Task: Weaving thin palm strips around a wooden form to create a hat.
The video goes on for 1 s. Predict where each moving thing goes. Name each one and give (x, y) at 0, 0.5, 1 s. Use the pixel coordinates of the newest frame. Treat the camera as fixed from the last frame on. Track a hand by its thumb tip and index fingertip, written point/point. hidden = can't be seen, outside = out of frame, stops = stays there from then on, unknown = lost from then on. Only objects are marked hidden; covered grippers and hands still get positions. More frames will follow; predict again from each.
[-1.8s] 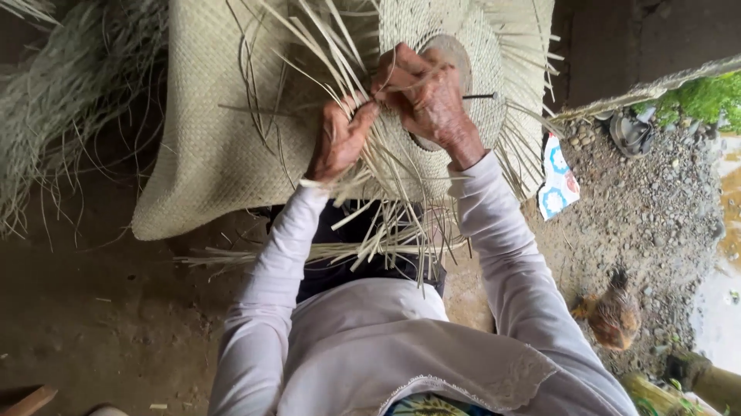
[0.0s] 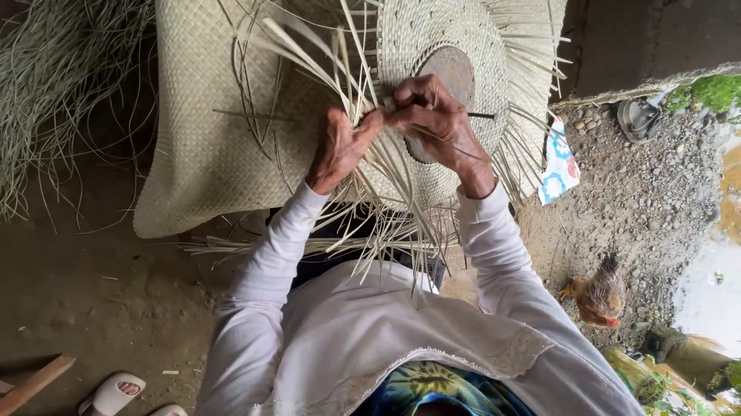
left hand: (363, 121)/(368, 118) (336, 132)/(374, 129) (386, 110)/(371, 96)
right hand: (397, 116)/(397, 113) (413, 71)/(417, 72) (383, 116)/(383, 114)

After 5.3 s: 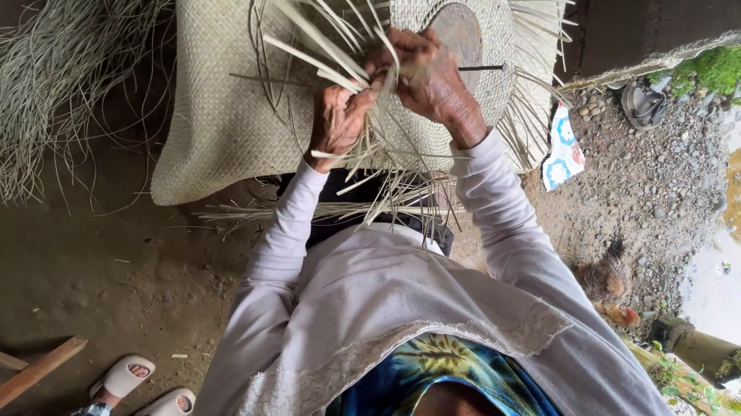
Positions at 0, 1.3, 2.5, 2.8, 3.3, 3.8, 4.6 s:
left hand: (348, 101)/(357, 87) (372, 94)/(360, 107) (372, 98)/(355, 101) (374, 93)/(372, 87) (380, 87)/(386, 85) (369, 106)/(360, 92) (385, 83)/(378, 78)
right hand: (374, 74)/(375, 66) (380, 74)/(386, 75) (397, 66)/(392, 79) (380, 66)/(391, 53) (388, 54)/(389, 50) (403, 53)/(399, 66) (402, 35)/(401, 43)

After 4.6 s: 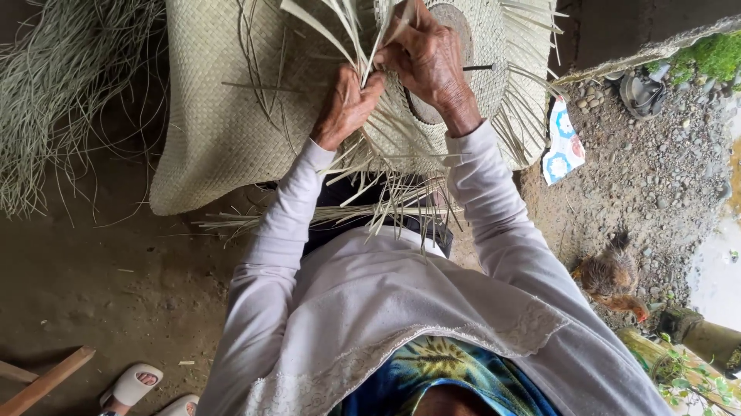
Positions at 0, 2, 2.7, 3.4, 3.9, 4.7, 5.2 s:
left hand: (374, 85)/(366, 80) (345, 81)/(333, 78) (352, 109)/(350, 112) (346, 108)/(349, 108) (345, 111)/(349, 107) (349, 108)/(354, 107) (349, 104)/(351, 106)
right hand: (384, 37)/(382, 45) (350, 108)/(343, 109) (400, 69)/(395, 56) (363, 95)/(350, 81) (349, 95)/(351, 92) (363, 83)/(359, 95) (360, 104)/(358, 106)

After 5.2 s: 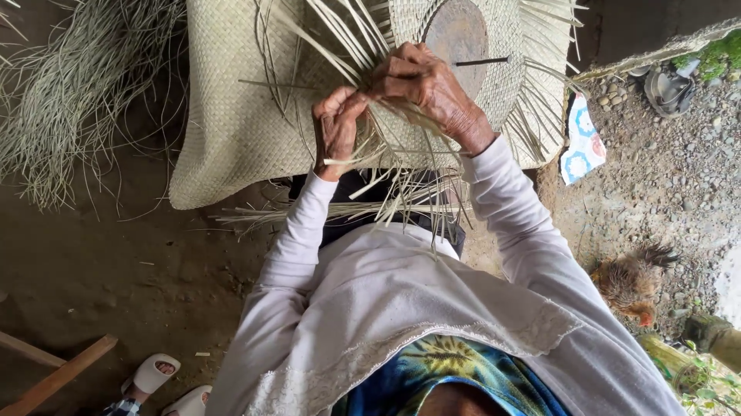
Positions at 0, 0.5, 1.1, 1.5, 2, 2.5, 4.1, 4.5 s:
left hand: (363, 97)/(365, 99) (369, 94)/(366, 98) (368, 95)/(371, 85) (378, 89)/(376, 85) (378, 80)/(383, 79) (371, 79)/(378, 70) (391, 77)/(379, 77) (381, 85)/(384, 67)
right hand: (374, 95)/(372, 97) (367, 75)/(376, 48) (368, 76)/(399, 59) (399, 72)/(397, 56) (383, 84)/(383, 80) (393, 62)/(387, 63) (389, 30)/(397, 28) (409, 51)/(416, 39)

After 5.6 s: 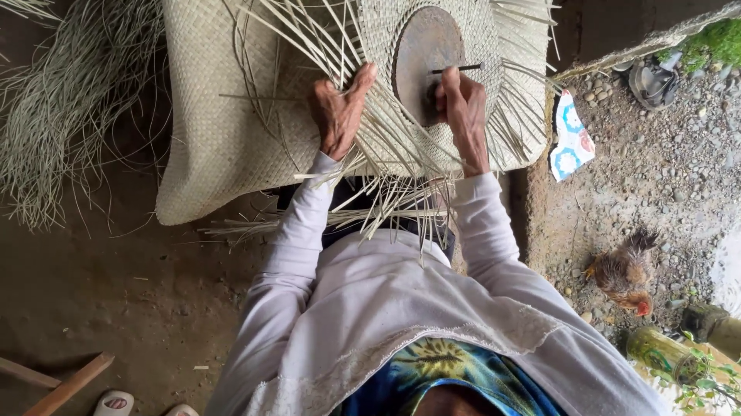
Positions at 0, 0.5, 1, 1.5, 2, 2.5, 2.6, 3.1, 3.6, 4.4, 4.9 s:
partly woven palm hat: (428, 74) (435, 63) (431, 81) (440, 121) stops
round wooden form with nail: (428, 67) (430, 60) (429, 69) (445, 111) stops
small bundle of palm strips: (340, 218) (340, 218) (340, 218) (340, 218) (353, 206) (354, 206) (354, 205) (354, 205) (356, 207) (364, 209) (368, 210)
left hand: (340, 87)/(333, 81) (349, 109)/(375, 82) (369, 97)/(363, 97) (347, 185)/(344, 181) (382, 221)/(379, 198) (379, 219)/(381, 204) (379, 219)/(381, 204) (380, 220)/(382, 206) (393, 223)/(390, 205) (400, 213)/(398, 219) (398, 215)/(396, 221)
right hand: (453, 68)/(439, 96) (451, 56)/(446, 88) (444, 70)/(438, 87) (562, 179)/(551, 189) (490, 187)/(493, 199) (488, 191)/(494, 201) (487, 191)/(493, 200) (497, 195)/(495, 201) (505, 206)/(502, 211) (528, 215)/(525, 217) (504, 212)/(512, 205)

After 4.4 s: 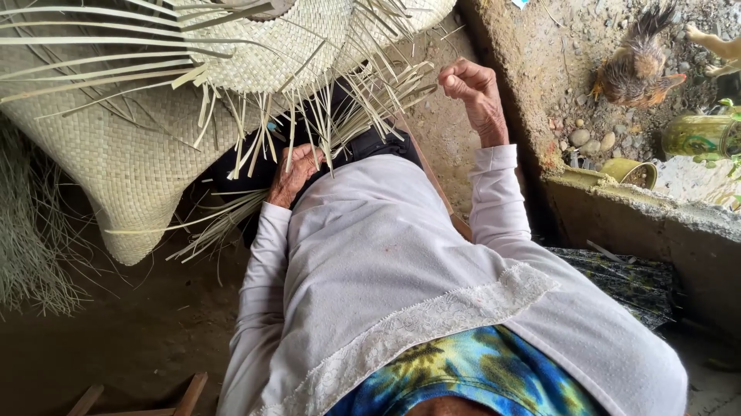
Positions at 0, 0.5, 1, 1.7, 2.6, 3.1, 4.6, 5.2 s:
left hand: (323, 151)/(327, 156) (323, 153)/(325, 160) (324, 152)/(326, 163) (323, 151)/(324, 162) (321, 151)/(324, 162) (322, 153)/(327, 162) (324, 156)/(321, 171) (325, 160)/(313, 178)
right hand: (443, 79)/(442, 83) (420, 90)/(424, 77) (412, 94)/(414, 80) (425, 86)/(410, 85) (409, 98)/(412, 78) (420, 77)/(417, 67) (449, 74)/(418, 77) (418, 90)/(417, 89)

